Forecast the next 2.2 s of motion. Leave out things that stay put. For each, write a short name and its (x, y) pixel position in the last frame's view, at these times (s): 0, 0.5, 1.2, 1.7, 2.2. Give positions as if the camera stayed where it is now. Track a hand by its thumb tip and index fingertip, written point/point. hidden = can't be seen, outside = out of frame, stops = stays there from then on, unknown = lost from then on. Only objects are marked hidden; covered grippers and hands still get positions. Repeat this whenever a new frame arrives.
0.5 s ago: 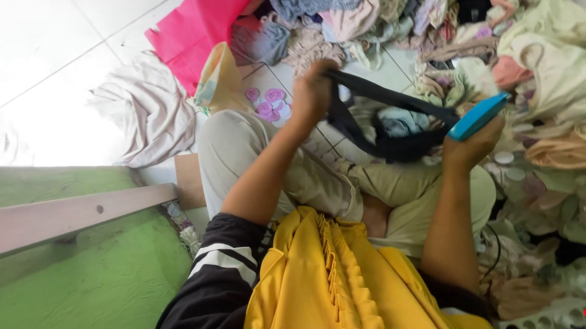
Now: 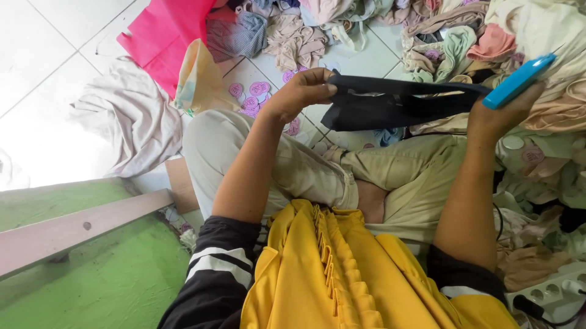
black underwear: (398, 105) (385, 108) (379, 114) (365, 109) (382, 110)
blue tagging gun: (518, 81) (493, 96) (473, 99) (388, 120) (365, 122)
left hand: (331, 91)/(335, 86) (312, 84)/(317, 78) (322, 86)/(326, 81) (328, 88)/(331, 89) (331, 88)/(333, 89)
right hand: (509, 80)/(525, 71) (493, 81)/(503, 94) (468, 104)/(485, 105) (368, 126)/(370, 112) (350, 130)/(345, 122)

